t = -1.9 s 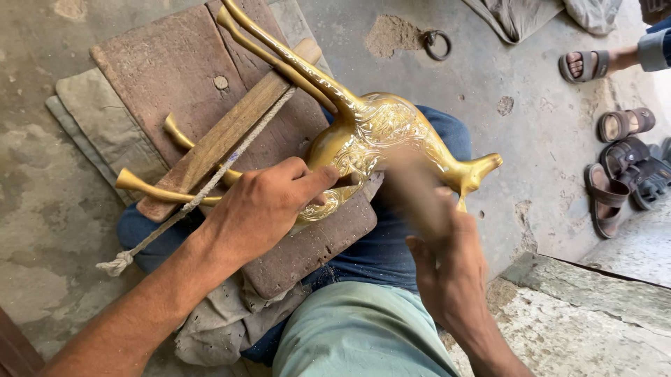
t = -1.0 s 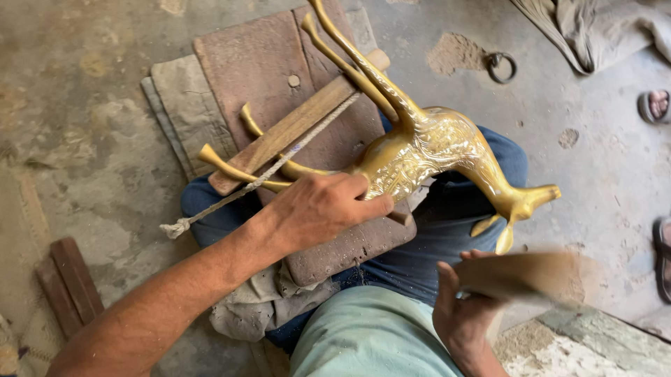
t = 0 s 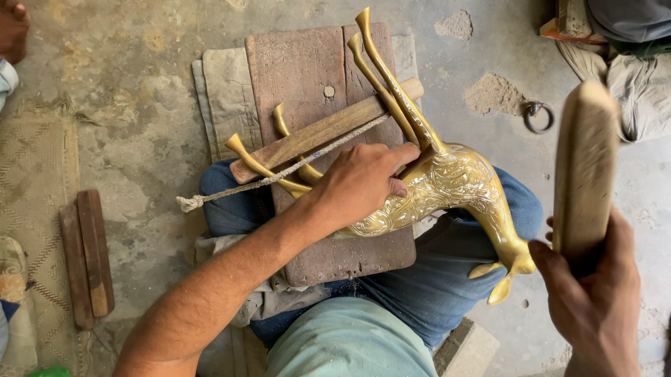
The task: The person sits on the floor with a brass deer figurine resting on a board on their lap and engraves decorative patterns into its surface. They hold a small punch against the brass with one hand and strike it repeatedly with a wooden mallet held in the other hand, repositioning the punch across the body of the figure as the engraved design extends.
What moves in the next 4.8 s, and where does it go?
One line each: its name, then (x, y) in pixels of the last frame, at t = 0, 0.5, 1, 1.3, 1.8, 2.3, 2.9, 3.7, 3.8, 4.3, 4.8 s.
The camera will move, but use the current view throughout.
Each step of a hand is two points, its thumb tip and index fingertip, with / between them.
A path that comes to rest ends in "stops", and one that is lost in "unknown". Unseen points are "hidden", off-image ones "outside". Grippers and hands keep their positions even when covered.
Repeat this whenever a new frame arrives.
wooden mallet: (583, 188) (510, 141) (537, 121) (512, 182) (522, 187) (596, 174) (535, 170) (467, 156) (465, 140) (456, 140) (593, 210)
small metal punch: (405, 168) (411, 157) (409, 152) (424, 162) (423, 170) (402, 154) (420, 164) (378, 172) (374, 171) (372, 179) (402, 167)
left hand: (410, 191)/(414, 155) (402, 179)/(406, 154) (397, 176)/(398, 153) (409, 178)/(413, 161) (403, 180)/(418, 164) (404, 180)/(397, 157) (405, 175)/(411, 165) (391, 190)/(372, 173) (388, 191)/(369, 173) (387, 193)/(369, 186) (405, 193)/(402, 168)
right hand: (537, 245)/(576, 214) (541, 205)/(550, 141) (566, 196)/(567, 136) (553, 231)/(569, 174) (547, 240)/(563, 188) (572, 238)/(609, 193) (551, 232)/(570, 177) (548, 178)/(536, 117) (539, 169)/(524, 109) (545, 194)/(513, 137) (540, 265)/(578, 242)

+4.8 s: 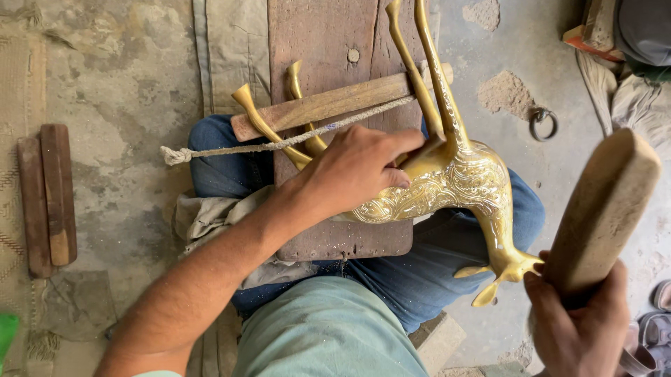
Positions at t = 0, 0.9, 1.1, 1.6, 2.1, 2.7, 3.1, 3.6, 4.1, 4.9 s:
wooden mallet: (596, 225) (571, 200) (575, 180) (528, 147) (428, 185) (384, 223) (379, 205) (494, 126) (521, 246) (561, 211)
small metal punch: (416, 153) (431, 170) (428, 165) (403, 159) (366, 169) (326, 180) (350, 171) (384, 158) (435, 199) (424, 159)
left hand: (415, 180)/(417, 153) (407, 170)/(439, 155) (409, 170)/(427, 153) (400, 180)/(403, 152) (376, 191)/(361, 196) (375, 203)/(365, 182) (370, 217)/(363, 194) (397, 184)/(381, 165) (408, 186)/(423, 188) (414, 187)/(419, 155)
right hand: (533, 271)/(573, 254) (528, 253)/(573, 225) (542, 243)/(581, 200) (575, 209)/(608, 147) (544, 207)/(518, 142) (510, 239)/(473, 155) (512, 207)/(520, 125) (579, 192)/(565, 132) (513, 298)/(548, 262) (495, 247)/(532, 236)

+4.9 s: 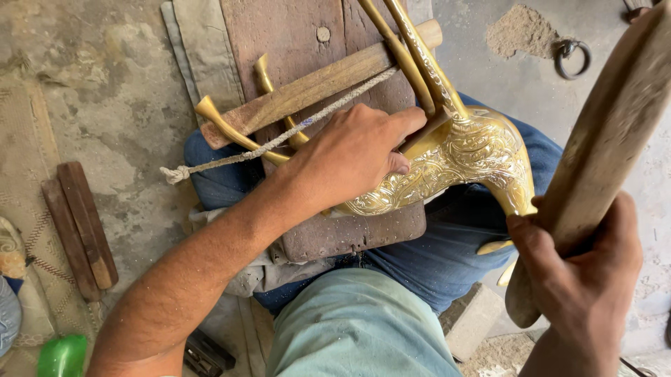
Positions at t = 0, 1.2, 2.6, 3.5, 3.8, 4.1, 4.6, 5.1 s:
wooden mallet: (592, 168) (561, 124) (531, 207) (525, 172) (592, 139) (531, 114) (409, 126) (483, 151)
small metal punch: (421, 134) (373, 149) (422, 153) (434, 166) (425, 158) (400, 149) (366, 153) (339, 141)
left hand: (415, 167)/(416, 130) (388, 174)/(376, 138) (412, 168)/(427, 146) (404, 166)/(431, 150) (401, 162)/(428, 142) (394, 171)/(402, 139) (384, 174)/(363, 151) (368, 164)/(354, 145)
right hand: (516, 218)/(559, 200) (506, 212)/(571, 172) (466, 264)/(502, 250) (472, 230)/(522, 203) (497, 216)/(544, 196) (491, 197)/(546, 162) (493, 169)/(514, 111) (532, 218)/(561, 143)

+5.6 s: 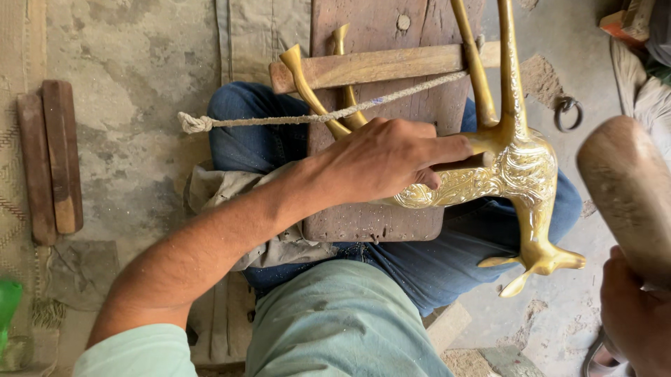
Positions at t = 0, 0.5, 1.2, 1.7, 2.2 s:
wooden mallet: (634, 204) (566, 180) (460, 165) (539, 153) (548, 230)
small metal punch: (461, 162) (446, 164) (420, 159) (402, 156) (463, 181)
left hand: (440, 164)/(478, 148) (430, 161)/(458, 155) (400, 174)/(394, 161) (417, 181)/(407, 160) (444, 175)/(463, 165)
right hand: (604, 262)/(630, 245) (596, 223)/(606, 175) (603, 202)/(583, 125) (616, 205)/(617, 136) (567, 277)/(620, 252)

